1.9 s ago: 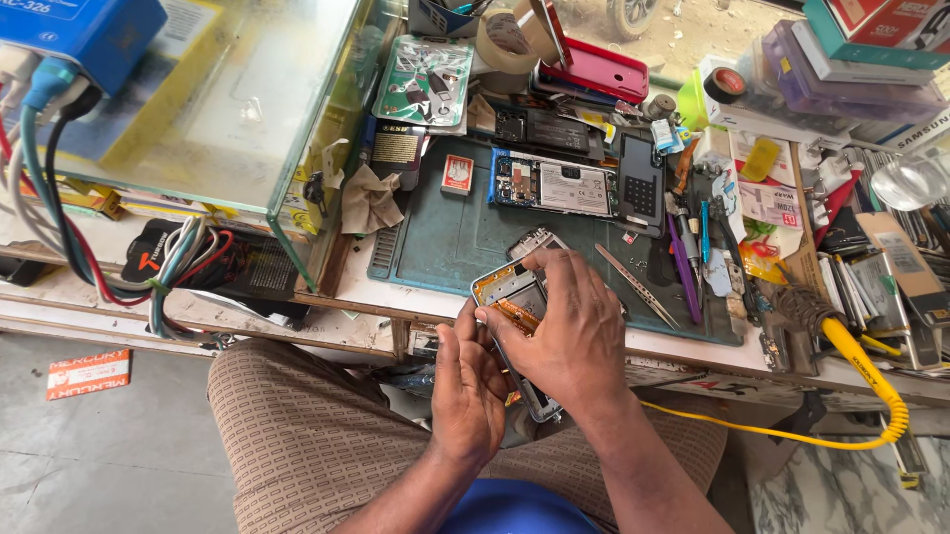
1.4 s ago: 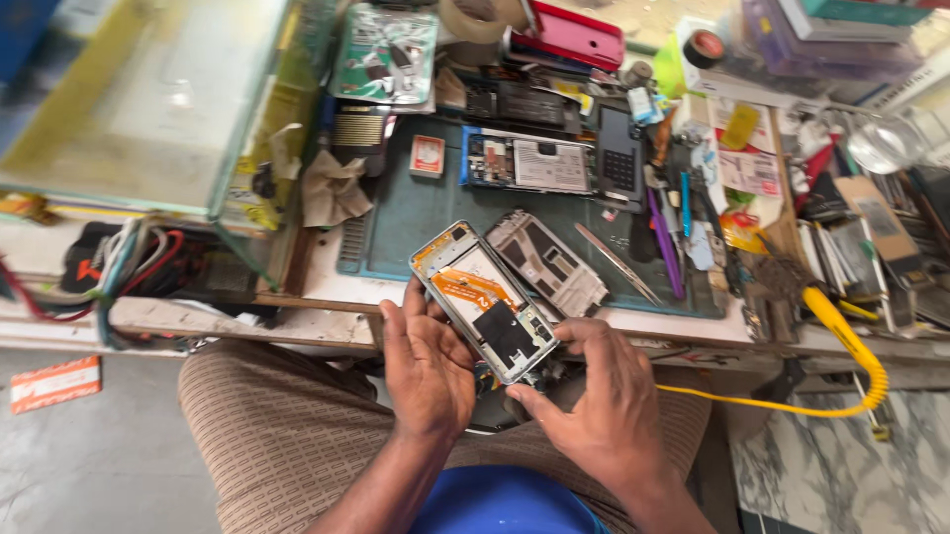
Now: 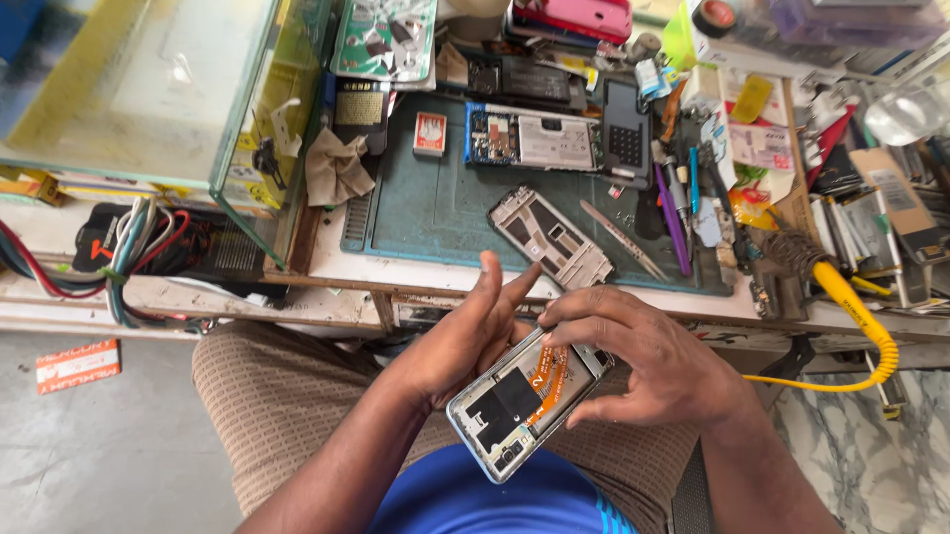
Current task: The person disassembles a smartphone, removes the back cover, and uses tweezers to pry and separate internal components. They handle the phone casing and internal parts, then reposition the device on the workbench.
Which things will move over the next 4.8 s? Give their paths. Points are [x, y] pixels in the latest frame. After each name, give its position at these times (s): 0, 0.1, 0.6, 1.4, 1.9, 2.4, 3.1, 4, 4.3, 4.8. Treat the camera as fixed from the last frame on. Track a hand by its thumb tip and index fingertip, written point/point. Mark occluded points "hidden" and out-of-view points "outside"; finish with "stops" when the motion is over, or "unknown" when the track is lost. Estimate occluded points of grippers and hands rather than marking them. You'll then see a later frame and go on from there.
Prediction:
opened smartphone with orange flex cable: [530, 396] [532, 398] [511, 330] [505, 337] [500, 339] [501, 337] [506, 338] stops
grey and black phone frame plate: [551, 240] [551, 240] [551, 240] [532, 218] [548, 240] [550, 240] [549, 241] [545, 236] [538, 222] [533, 224]
left hand: [482, 256]/[537, 272] [478, 250]/[546, 280] [434, 284]/[508, 276] [418, 278]/[502, 285] [407, 280]/[499, 286] [405, 281]/[497, 286] [397, 307]/[505, 292] [402, 291]/[509, 283] stops
right hand: [570, 426]/[553, 340] [573, 437]/[559, 344] [526, 397]/[556, 306] [495, 218]/[545, 176] [552, 255]/[600, 213] [566, 288]/[610, 250] [461, 366]/[483, 278] [548, 274]/[571, 226] [560, 212]/[552, 202] [531, 247]/[554, 180]

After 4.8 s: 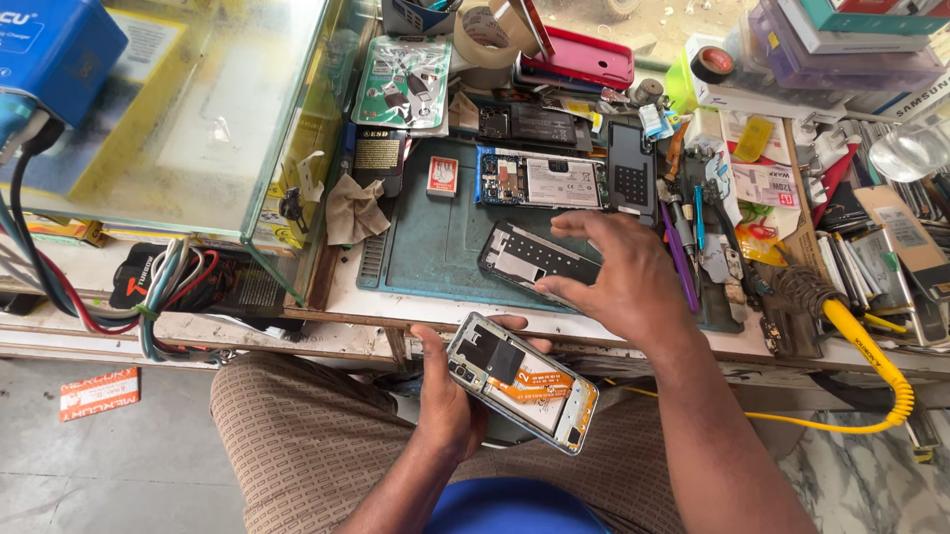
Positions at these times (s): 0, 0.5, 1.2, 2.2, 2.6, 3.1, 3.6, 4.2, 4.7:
opened smartphone with orange flex cable: [521, 383] [519, 384] [525, 386] [521, 384] [525, 408] [534, 386] stops
left hand: [416, 327]/[519, 325] [414, 329]/[518, 326] [419, 328]/[524, 328] [394, 333]/[525, 330] [406, 343]/[514, 330] [427, 340]/[533, 311] [529, 410]/[502, 285] [512, 404]/[497, 290] [516, 398]/[497, 292]
right hand: [540, 287]/[562, 222] [537, 301]/[558, 229] [554, 242]/[549, 228] [546, 480]/[570, 336] [507, 469]/[525, 323] [544, 460]/[581, 344] [542, 462]/[573, 362] [527, 497]/[555, 384] [527, 488]/[552, 386]

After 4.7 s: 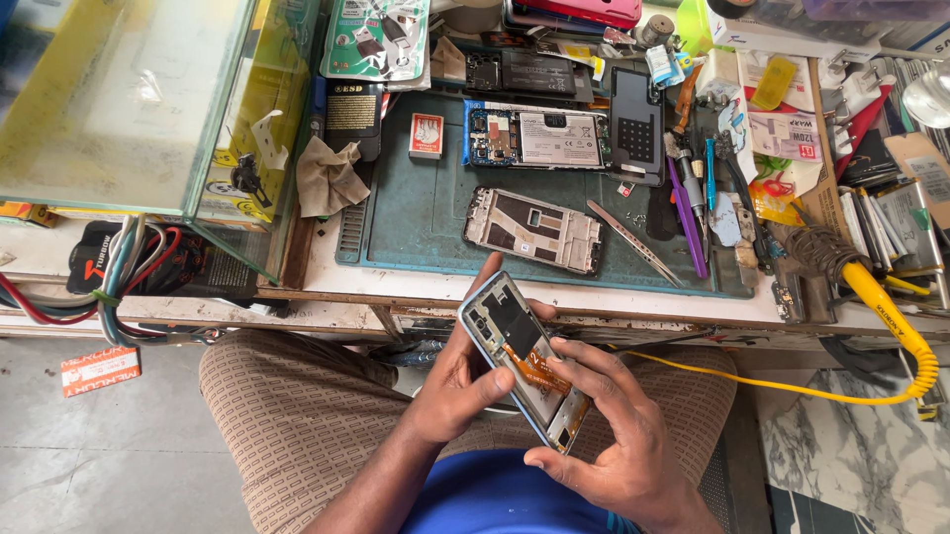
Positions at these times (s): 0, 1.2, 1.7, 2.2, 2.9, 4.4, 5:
opened smartphone with orange flex cable: [528, 362] [489, 364] [497, 360] [517, 367] [488, 374] [504, 391] [535, 381]
grey and black phone frame plate: [533, 231] [891, 203] outside outside stops
metal tweezers: [632, 242] [632, 242] [632, 242] [632, 242] [629, 244] [629, 342] [601, 376]
left hand: [511, 377]/[490, 260] [462, 348]/[462, 263] [470, 345]/[469, 259] [487, 336]/[492, 259] [441, 326]/[485, 274] [446, 316]/[524, 294] [479, 323]/[522, 269]
right hand: [525, 465]/[550, 360] [845, 255]/[900, 189] outside [803, 309]/[833, 267] [648, 267]/[651, 237] [589, 332]/[582, 315] [552, 389]/[561, 329]

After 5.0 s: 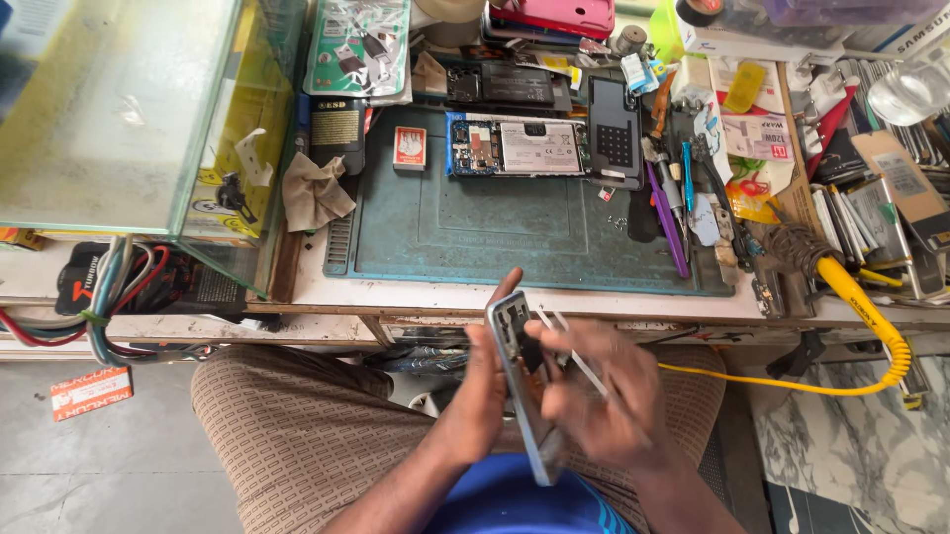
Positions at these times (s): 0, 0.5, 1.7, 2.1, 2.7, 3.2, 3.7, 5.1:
opened smartphone with orange flex cable: [527, 386] [542, 301] [530, 239] [534, 246] [536, 256] [529, 254] [526, 250] [533, 246]
metal tweezers: [591, 377] [629, 355] [644, 282] [655, 297] [669, 338] [648, 345] [641, 330] [655, 366]
left hand: [470, 330]/[512, 275] [563, 306]/[501, 226] [495, 208]/[483, 200] [521, 237]/[480, 197] [525, 249]/[480, 210] [527, 254]/[479, 213] [525, 247]/[476, 209] [514, 231]/[475, 199]
right hand: [543, 392]/[549, 333] [583, 353]/[591, 319] [606, 268]/[595, 250] [610, 290]/[604, 274] [616, 304]/[615, 281] [597, 310]/[600, 293] [592, 294]/[598, 281] [613, 329]/[640, 326]

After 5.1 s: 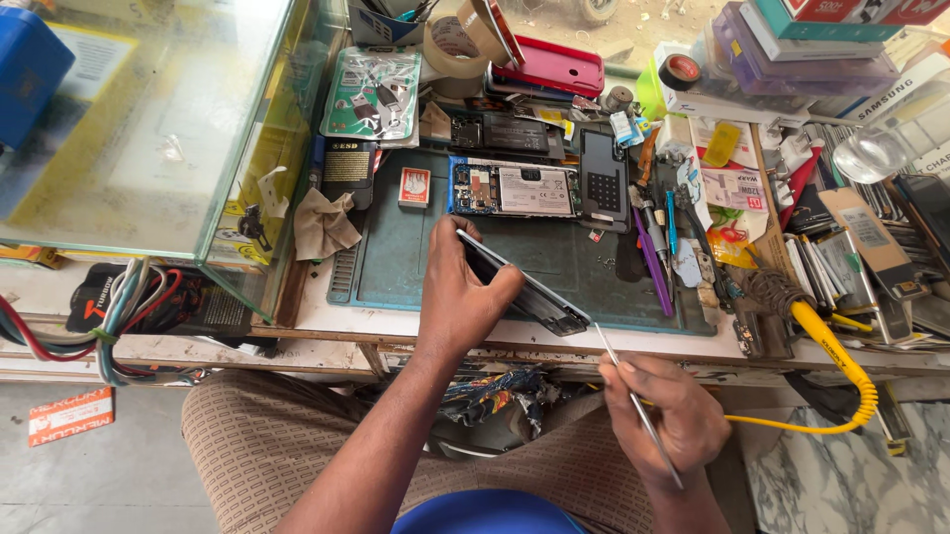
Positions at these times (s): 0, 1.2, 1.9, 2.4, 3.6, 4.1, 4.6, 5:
metal tweezers: [638, 403] [622, 387] [635, 347] [632, 360] [625, 369] [619, 373] [599, 388] [597, 393]
left hand: [507, 269]/[472, 239] [507, 268]/[471, 239] [506, 265]/[471, 233] [504, 273]/[472, 234] [532, 293]/[488, 194] [550, 305]/[477, 188] [531, 321]/[480, 186] [525, 325]/[487, 191]
right hand: [599, 367]/[624, 364] [591, 355]/[612, 350] [594, 322]/[601, 312] [597, 333]/[612, 325] [584, 345]/[598, 339] [579, 355]/[591, 344] [557, 366]/[573, 356] [555, 373]/[573, 361]

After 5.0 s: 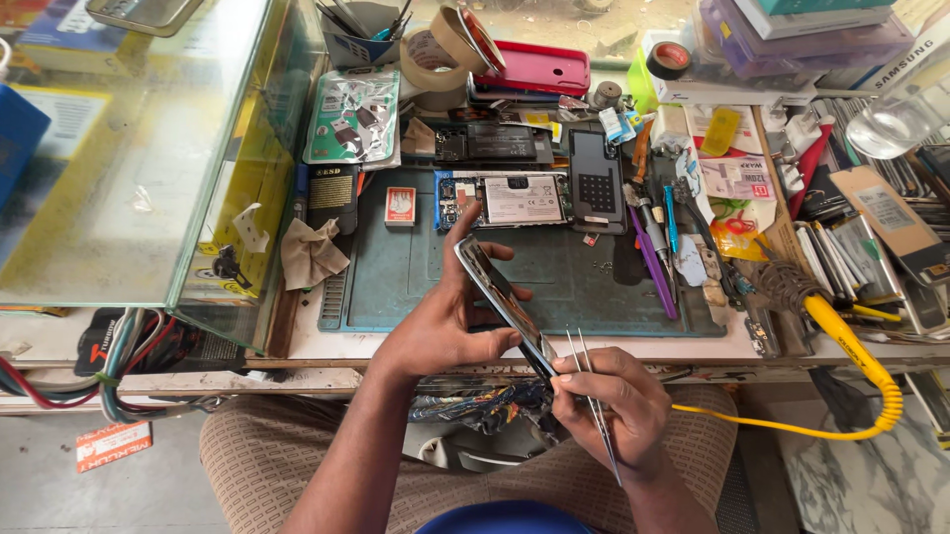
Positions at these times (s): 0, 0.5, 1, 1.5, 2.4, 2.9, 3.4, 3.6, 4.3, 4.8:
opened smartphone with orange flex cable: [509, 311] [500, 431] [501, 507] [505, 512] [504, 511] [499, 503] [505, 455] [520, 456] [477, 486] [480, 497]
metal tweezers: [597, 408] [628, 379] [578, 418] [572, 430] [575, 427] [576, 382] [629, 400] [637, 399] [584, 396] [564, 406]
left hand: [517, 341]/[470, 205] [472, 449]/[493, 283] outside/[526, 364] outside/[525, 372] outside/[535, 393] outside/[515, 362] [512, 491]/[496, 328] [523, 488]/[504, 328] [426, 491]/[507, 343] [437, 504]/[515, 359]
right hand: [553, 388]/[569, 376] [592, 371]/[591, 338] [521, 418]/[521, 402] [514, 432]/[515, 415] [518, 428]/[526, 412] [542, 391]/[541, 383] [632, 384]/[583, 415] [639, 387]/[590, 414] [540, 400]/[537, 375] [512, 405]/[515, 387]

